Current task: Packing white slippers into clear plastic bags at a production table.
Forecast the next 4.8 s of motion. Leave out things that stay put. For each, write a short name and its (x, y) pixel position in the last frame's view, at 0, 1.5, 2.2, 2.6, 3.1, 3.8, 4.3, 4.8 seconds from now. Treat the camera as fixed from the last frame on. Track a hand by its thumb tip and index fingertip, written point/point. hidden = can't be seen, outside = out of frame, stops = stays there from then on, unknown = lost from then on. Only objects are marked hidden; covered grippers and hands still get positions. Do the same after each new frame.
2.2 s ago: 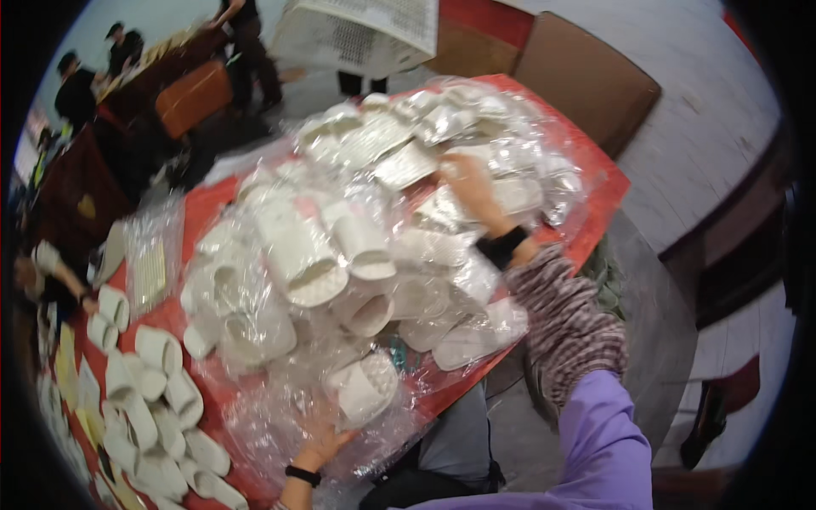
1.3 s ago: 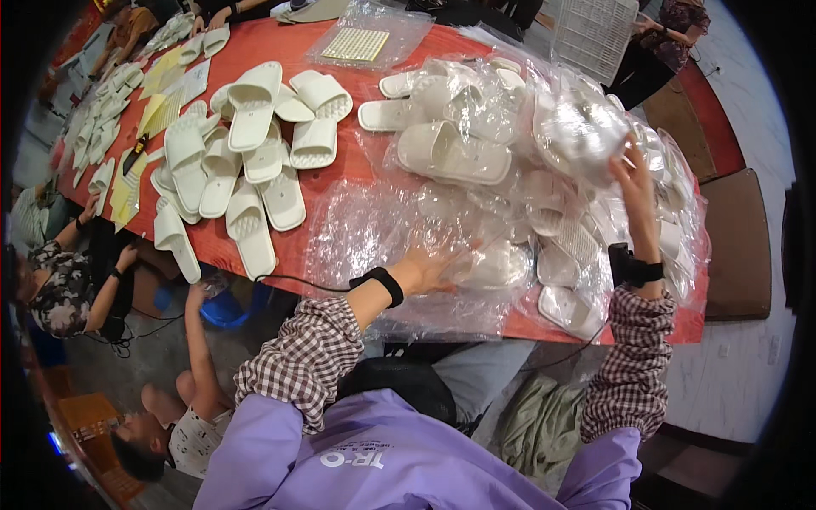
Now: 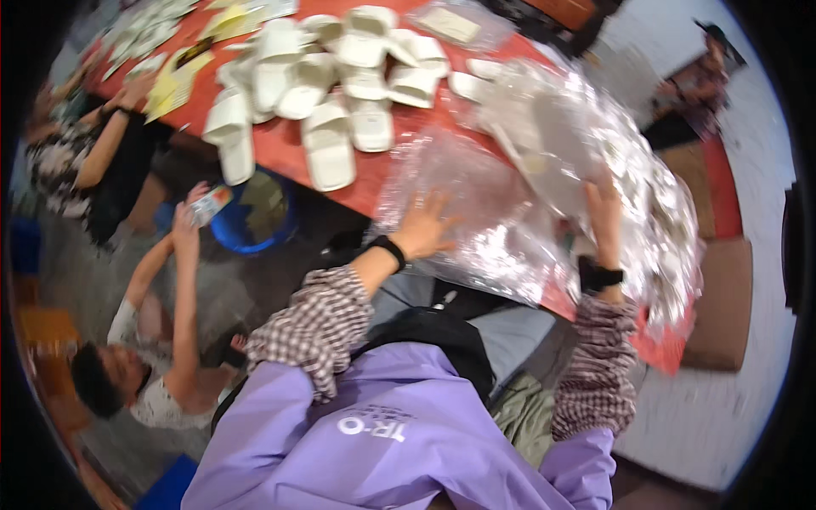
pair of white slippers: (551, 143) (467, 214) (490, 214) (488, 212) (484, 210) (326, 18) (344, 19) (344, 19)
clear plastic bag: (548, 147) (477, 220) (489, 216) (489, 217) (488, 219) (473, 215) (472, 211) (508, 212)
left hand: (457, 246)/(466, 217) (414, 244)/(420, 222) (399, 194)/(412, 187) (443, 218)/(448, 187) (466, 198)/(473, 178) (287, 35)/(283, 25) (503, 271)/(524, 246) (453, 250)/(472, 206)
right hand: (589, 191)/(598, 167) (547, 239)/(550, 226) (546, 241)/(549, 226) (517, 239)/(534, 220) (519, 242)/(528, 221) (500, 241)/(520, 220) (494, 239)/(518, 216) (588, 195)/(592, 161)

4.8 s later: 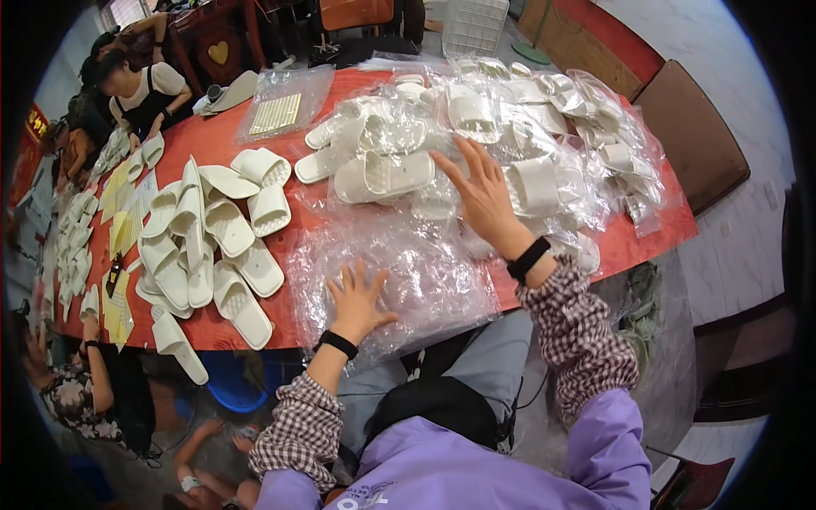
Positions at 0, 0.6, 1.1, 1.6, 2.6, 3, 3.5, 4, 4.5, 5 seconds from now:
pair of white slippers: (383, 159) (378, 161) (375, 194) (376, 144) (376, 202) (372, 135) (398, 274) (395, 297) (433, 261) (393, 283)
clear plastic bag: (383, 159) (382, 161) (375, 198) (394, 151) (391, 220) (395, 163) (381, 289) (370, 301) (392, 277) (370, 288)
left hand: (392, 319)/(382, 272) (399, 317)/(388, 272) (395, 313)/(381, 267) (405, 318)/(395, 272) (329, 310)/(344, 304) (345, 326)/(351, 306) (366, 342)/(367, 338) (379, 340)/(378, 324) (379, 322)/(379, 293) (377, 322)/(366, 293)
right hand: (465, 191)/(443, 159) (430, 184)/(415, 162) (424, 127)/(430, 130) (426, 73)/(422, 92) (460, 170)/(436, 172) (469, 107)/(427, 97) (385, 212)/(379, 198) (390, 271)/(360, 237) (480, 180)/(479, 162) (432, 251)/(447, 227)

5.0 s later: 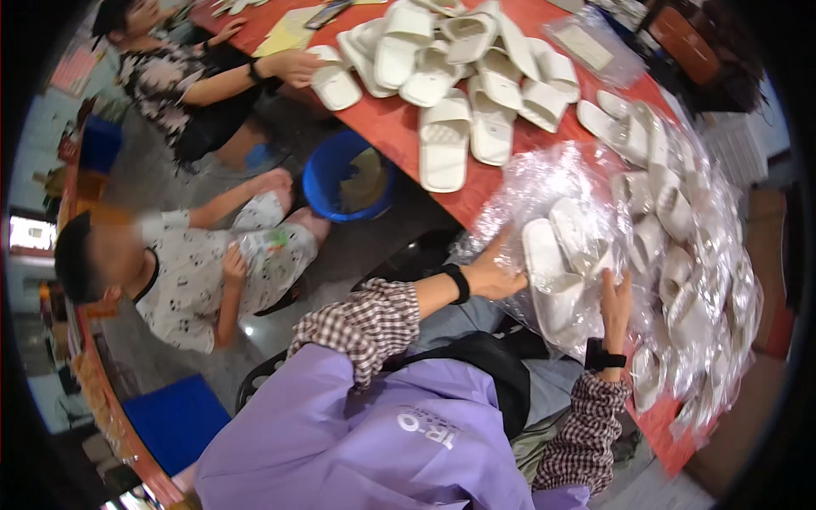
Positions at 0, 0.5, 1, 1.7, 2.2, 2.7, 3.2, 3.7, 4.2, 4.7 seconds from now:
pair of white slippers: (565, 261) (573, 268) (571, 262) (570, 258) (555, 118) (546, 68) stops
clear plastic bag: (555, 249) (565, 257) (571, 257) (554, 242) (548, 247) (592, 247) (554, 250) (568, 256) (553, 247) (553, 247)
left hand: (533, 276)/(547, 247) (517, 274)/(521, 240) (543, 182)/(559, 178) (560, 226)/(571, 201) (523, 70)/(533, 55) (621, 292)/(655, 290) (514, 271)/(540, 246) (546, 287)/(570, 265) (541, 277)/(566, 255) (535, 278)/(569, 253)
right hand: (608, 276)/(626, 272) (595, 292)/(632, 279) (588, 295)/(622, 281) (587, 296)/(601, 281) (580, 297)/(608, 284) (575, 292)/(605, 278) (588, 297)/(616, 279) (603, 335)/(618, 338) (592, 327)/(605, 324) (658, 257)/(664, 243)

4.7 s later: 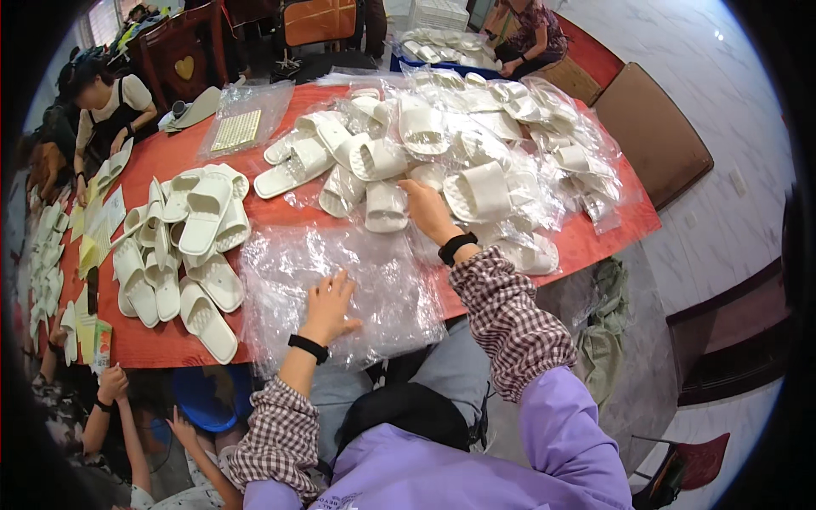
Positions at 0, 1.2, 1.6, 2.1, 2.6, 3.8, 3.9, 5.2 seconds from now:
pair of white slippers: (427, 178) (340, 107) (181, 116) (227, 150) stops
pair of white slippers: (366, 200) (366, 200) (366, 200) (366, 200) (368, 201) (364, 356) (363, 355) (370, 285)
clear plastic bag: (366, 200) (366, 200) (366, 200) (366, 200) (368, 201) (364, 340) (362, 343) (365, 291)
left hand: (355, 324)/(352, 284) (367, 325)/(361, 275) (377, 328)/(368, 279) (371, 328)/(365, 279) (366, 330)/(364, 280) (291, 270)/(302, 263) (294, 267)/(307, 263) (327, 311)/(328, 277)
right hand: (408, 200)/(401, 185) (367, 67)/(356, 70) (155, 113)/(159, 106) (377, 265)/(371, 261) (378, 202)/(387, 186) (408, 281)/(379, 261) (396, 292)/(389, 261) (409, 219)/(418, 195)

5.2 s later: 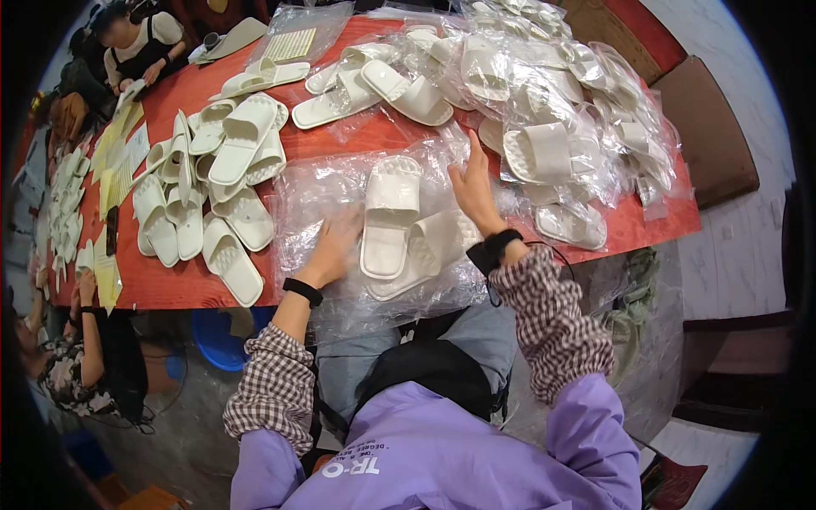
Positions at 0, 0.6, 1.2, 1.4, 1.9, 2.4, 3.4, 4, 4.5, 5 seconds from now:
pair of white slippers: (408, 229) (394, 232) (382, 231) (378, 231) (378, 231) (355, 240) (172, 226) stops
clear plastic bag: (402, 236) (385, 239) (371, 238) (364, 237) (370, 238) (364, 238) (376, 230) stops
pair of white slippers: (535, 152) (535, 152) (535, 152) (535, 152) (535, 152) (535, 152) (535, 152) (535, 152) (547, 146) (564, 111)
clear plastic bag: (544, 152) (544, 152) (544, 152) (544, 152) (544, 152) (544, 152) (544, 152) (544, 152) (560, 148) (561, 112)
left hand: (357, 252)/(362, 216) (338, 262)/(336, 259) (286, 251)/(292, 254) (279, 256)/(270, 239) (330, 259)/(331, 249) (321, 249)/(323, 249) (391, 276)/(389, 234) (389, 276)/(391, 228) (394, 280)/(395, 231) (398, 277)/(398, 227)
right hand: (458, 163)/(471, 138) (430, 211)/(442, 178) (451, 224)/(446, 200) (426, 226)/(426, 197) (421, 228)/(420, 202) (417, 232)/(421, 203) (462, 218)/(460, 198) (501, 196)/(499, 175) (516, 147)/(516, 138) (615, 72)/(572, 39)

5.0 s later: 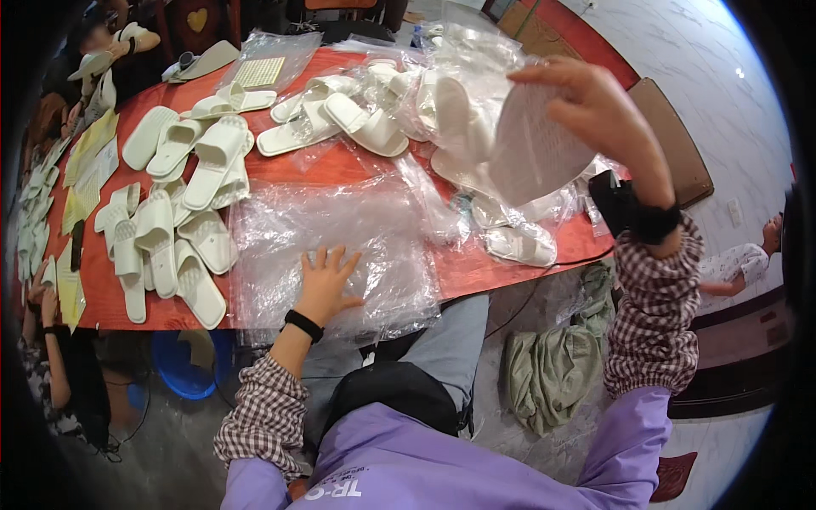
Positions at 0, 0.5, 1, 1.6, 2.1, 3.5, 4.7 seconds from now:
pair of white slippers: (510, 140) (321, 254) (317, 258) (313, 259) (317, 253) (135, 216) (135, 216)
clear plastic bag: (504, 140) (330, 250) (325, 258) (327, 257) (331, 256) (332, 256) (337, 258)
bagged pair of white slippers: (519, 238) (519, 238) (519, 238) (519, 238) (519, 238) (519, 238) (528, 219)
left hand: (358, 304)/(356, 256) (355, 298)/(351, 271) (349, 304)/(345, 283) (227, 286)/(234, 271) (280, 256)/(294, 228) (339, 284)/(336, 243) (339, 297)/(333, 255)
right hand: (555, 102)/(517, 76) (416, 263)/(405, 232) (404, 269)/(404, 243) (395, 259)/(397, 231) (380, 269)/(377, 242) (370, 276)/(377, 244) (561, 224)/(572, 217)

